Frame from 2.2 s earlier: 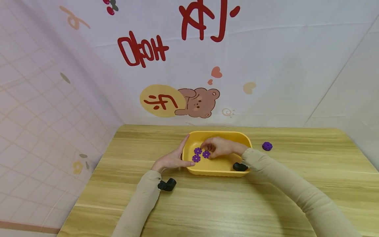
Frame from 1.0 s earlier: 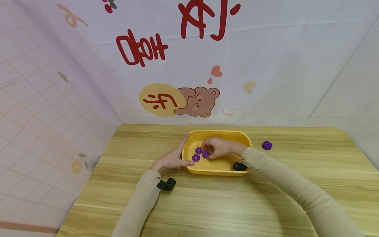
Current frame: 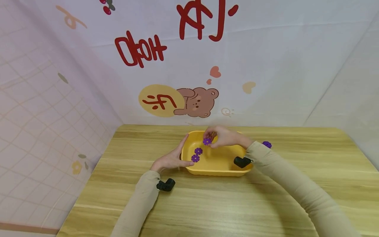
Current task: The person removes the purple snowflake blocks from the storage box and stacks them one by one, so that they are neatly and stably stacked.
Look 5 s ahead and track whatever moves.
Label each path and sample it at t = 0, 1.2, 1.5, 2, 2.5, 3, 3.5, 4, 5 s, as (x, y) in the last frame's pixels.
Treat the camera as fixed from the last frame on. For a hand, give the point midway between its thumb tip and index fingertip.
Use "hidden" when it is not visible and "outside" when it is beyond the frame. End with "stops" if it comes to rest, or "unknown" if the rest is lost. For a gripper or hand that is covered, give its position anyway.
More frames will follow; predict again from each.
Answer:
purple snowflake block: (207, 141) (247, 131) (256, 134) (265, 141) (267, 143) stops
right hand: (207, 144) (246, 133) (256, 136) (265, 142) (268, 146) (268, 145) (267, 145) (267, 146) (242, 134)

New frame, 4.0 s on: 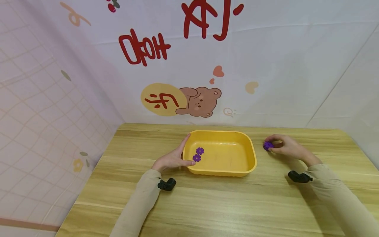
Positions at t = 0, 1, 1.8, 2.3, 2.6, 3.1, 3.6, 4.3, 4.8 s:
right hand: (269, 147) (244, 135) (211, 141) (199, 148) (197, 152) (200, 153) (199, 155) (198, 154) (197, 150)

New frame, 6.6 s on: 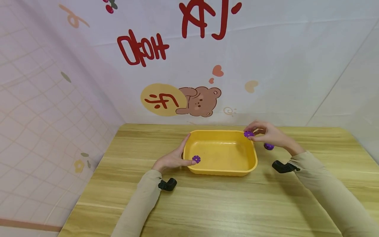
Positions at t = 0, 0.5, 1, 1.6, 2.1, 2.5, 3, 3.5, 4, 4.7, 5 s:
purple snowflake block: (249, 134) (263, 138) (268, 141) (269, 143) stops
right hand: (248, 136) (263, 139) (268, 142) (269, 143) (270, 144) (270, 144) (271, 141) (258, 128) (233, 125) (208, 134) (202, 141)

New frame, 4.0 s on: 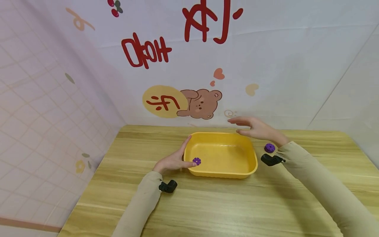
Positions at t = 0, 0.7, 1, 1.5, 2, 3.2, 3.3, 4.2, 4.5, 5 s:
purple snowflake block: (197, 161) (197, 161) (197, 161) (197, 161) (196, 161) (198, 157) (197, 155) (210, 133) (224, 130) (247, 133)
right hand: (233, 127) (208, 136) (203, 142) (198, 157) (196, 162) (197, 160) (197, 157) (211, 135) (223, 132) (246, 135)

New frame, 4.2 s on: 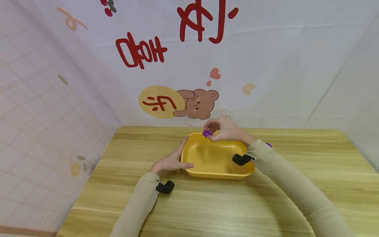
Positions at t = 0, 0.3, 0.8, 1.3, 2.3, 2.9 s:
purple snowflake block: (207, 134) (221, 131) (244, 132) (261, 138) (267, 144) (267, 145)
right hand: (208, 135) (220, 133) (243, 135) (260, 140) (267, 146) (268, 146)

